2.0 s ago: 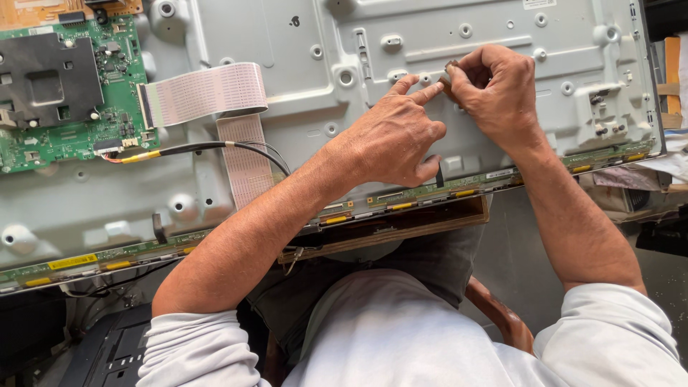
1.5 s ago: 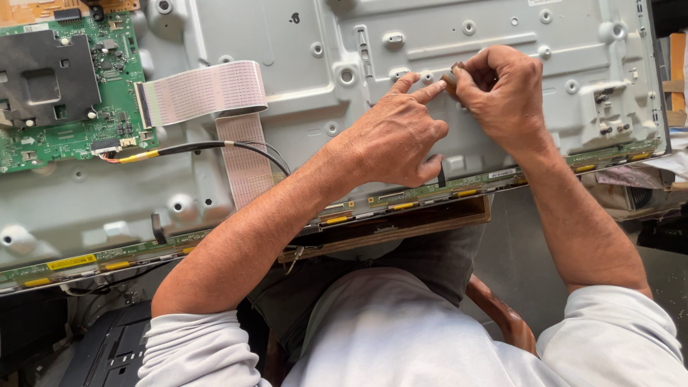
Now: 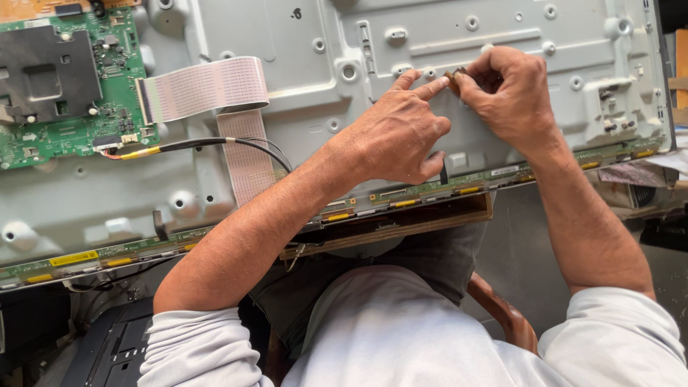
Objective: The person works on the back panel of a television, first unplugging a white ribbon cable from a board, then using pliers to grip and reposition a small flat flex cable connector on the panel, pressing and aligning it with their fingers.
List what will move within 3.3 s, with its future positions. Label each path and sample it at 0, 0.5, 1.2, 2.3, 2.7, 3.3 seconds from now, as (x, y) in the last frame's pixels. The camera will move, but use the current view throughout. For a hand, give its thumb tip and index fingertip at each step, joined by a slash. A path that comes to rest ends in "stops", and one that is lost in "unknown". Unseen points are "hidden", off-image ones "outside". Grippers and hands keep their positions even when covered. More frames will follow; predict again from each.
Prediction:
left hand: (436, 150)/(414, 146) (436, 151)/(414, 147) (435, 151)/(416, 146) (435, 156)/(436, 128) (425, 153)/(432, 123) (429, 153)/(428, 125)

